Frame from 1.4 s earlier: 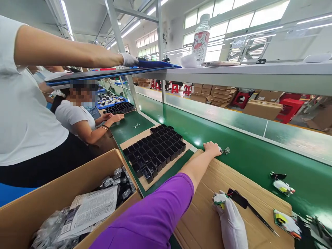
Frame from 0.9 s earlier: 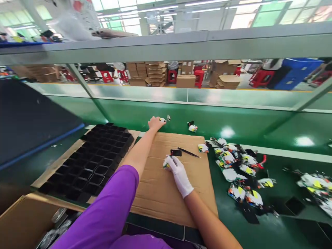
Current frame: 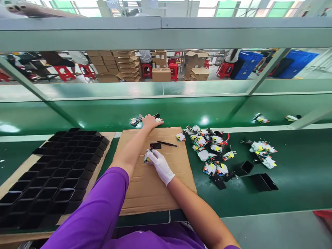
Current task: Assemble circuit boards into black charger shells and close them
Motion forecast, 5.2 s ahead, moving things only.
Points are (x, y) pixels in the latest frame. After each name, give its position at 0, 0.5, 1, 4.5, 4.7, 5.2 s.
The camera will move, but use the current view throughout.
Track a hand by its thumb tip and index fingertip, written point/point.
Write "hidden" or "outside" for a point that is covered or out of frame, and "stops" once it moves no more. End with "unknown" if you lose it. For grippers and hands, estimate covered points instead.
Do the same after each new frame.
circuit board with black end cap: (148, 157) (157, 152) (167, 146) hidden (151, 160) (150, 155)
circuit board with black end cap: (158, 120) (179, 123) (189, 132) hidden hidden hidden
left hand: (162, 122)/(154, 120) (180, 126)/(176, 123) (184, 130)/(184, 120) (149, 166)/(145, 147) (147, 163)/(142, 148) (145, 159)/(141, 148)
right hand: (146, 151)/(147, 154) (156, 149)/(155, 147) (170, 142)/(167, 143) unknown

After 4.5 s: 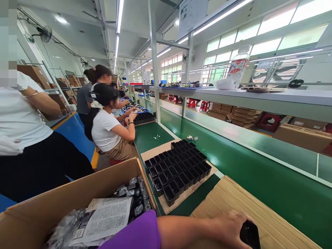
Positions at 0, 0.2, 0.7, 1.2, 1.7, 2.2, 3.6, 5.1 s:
black charger shell: (250, 234) (254, 239) (255, 236) (262, 247) (265, 248) (266, 248) outside outside
left hand: outside/(258, 228) outside/(257, 228) outside/(260, 228) outside/(267, 237) outside/(271, 237) outside/(271, 237) outside outside

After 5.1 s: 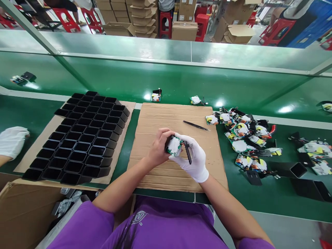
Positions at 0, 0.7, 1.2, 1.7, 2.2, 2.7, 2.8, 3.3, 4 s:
circuit board with black end cap: (174, 146) (174, 146) (173, 145) (177, 141) (175, 140) (174, 136) (174, 136) (172, 132) hidden
black charger shell: (169, 145) (171, 145) (173, 143) (175, 140) (176, 142) (175, 140) (176, 140) (174, 136) (159, 130)
left hand: (180, 146)/(175, 133) (175, 144)/(176, 134) (177, 145)/(176, 134) (175, 149)/(180, 131) (176, 142)/(180, 129) (175, 136)/(177, 126) (176, 137)/(177, 126) (171, 130)/(173, 125) (155, 128)/(168, 129)
right hand: (169, 155)/(178, 136) (168, 156)/(178, 136) (166, 153)/(176, 132) (170, 144)/(171, 130) (171, 147)/(175, 126) (171, 143)/(175, 127) (171, 143)/(174, 126) (169, 144)/(175, 125) (182, 132)/(180, 126)

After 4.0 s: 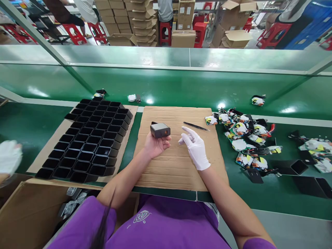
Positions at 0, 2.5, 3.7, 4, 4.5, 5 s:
black charger shell: (160, 130) (98, 91) stops
circuit board with black end cap: (258, 101) (190, 141) (179, 139) (182, 138) (180, 136) (183, 138)
left hand: (157, 129)/(169, 130) (182, 145)/(178, 131) (173, 131)/(178, 134) (177, 134)/(178, 134) (156, 125)/(157, 122) (132, 105)/(127, 102)
right hand: (183, 132)/(181, 126) (179, 131)/(176, 134) (184, 140)/(177, 129) (191, 130)/(177, 131) (189, 130)/(181, 132) (190, 131)/(182, 132)

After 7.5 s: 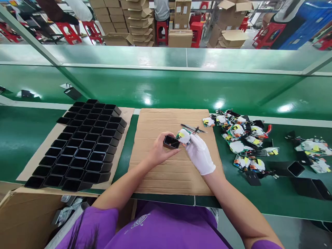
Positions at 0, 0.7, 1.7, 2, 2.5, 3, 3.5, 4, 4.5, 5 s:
circuit board with black end cap: (184, 136) (179, 142) (180, 140) (179, 140) (177, 139) (181, 140) (186, 138) (182, 143) stops
black charger shell: (171, 142) (171, 148) (173, 149) (173, 150) (170, 146) (173, 145) (175, 139) (175, 143) (175, 144) (175, 146)
left hand: (179, 148)/(173, 137) (179, 147)/(180, 144) (179, 145)/(178, 145) (179, 144)/(179, 143) (177, 144)/(177, 142) (177, 146)/(179, 139) (176, 147)/(178, 130) (181, 151)/(181, 132) stops
right hand: (190, 133)/(185, 129) (179, 139)/(178, 133) (177, 142)/(179, 126) (177, 142)/(178, 127) (176, 142)/(180, 131) (177, 141)/(184, 135) (184, 139)/(188, 132) (180, 148)/(185, 133) (178, 154)/(183, 136) (175, 154)/(181, 137)

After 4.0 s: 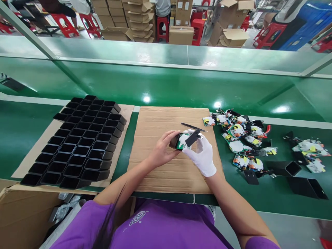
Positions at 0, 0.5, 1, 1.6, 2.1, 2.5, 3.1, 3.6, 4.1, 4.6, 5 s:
circuit board with black end cap: (183, 142) (183, 144) (183, 144) (183, 145) (182, 145) (182, 145) (181, 144) (181, 142) (181, 145) (181, 142) (176, 141)
left hand: (181, 149)/(182, 131) (181, 151)/(180, 133) (181, 151)/(181, 133) (179, 151)/(181, 134) (180, 151)/(180, 134) (180, 151)/(180, 134) (178, 150)/(181, 135) (179, 148)/(180, 133) (176, 147)/(181, 134) (177, 147)/(180, 134) (176, 142)/(178, 134)
right hand: (181, 146)/(186, 131) (179, 153)/(185, 135) (176, 153)/(182, 136) (176, 155)/(183, 136) (175, 154)/(183, 137) (175, 155)/(182, 136) (174, 152)/(179, 133) (172, 152)/(172, 131) (175, 146)/(172, 129) (174, 148)/(176, 128) (173, 147)/(175, 127)

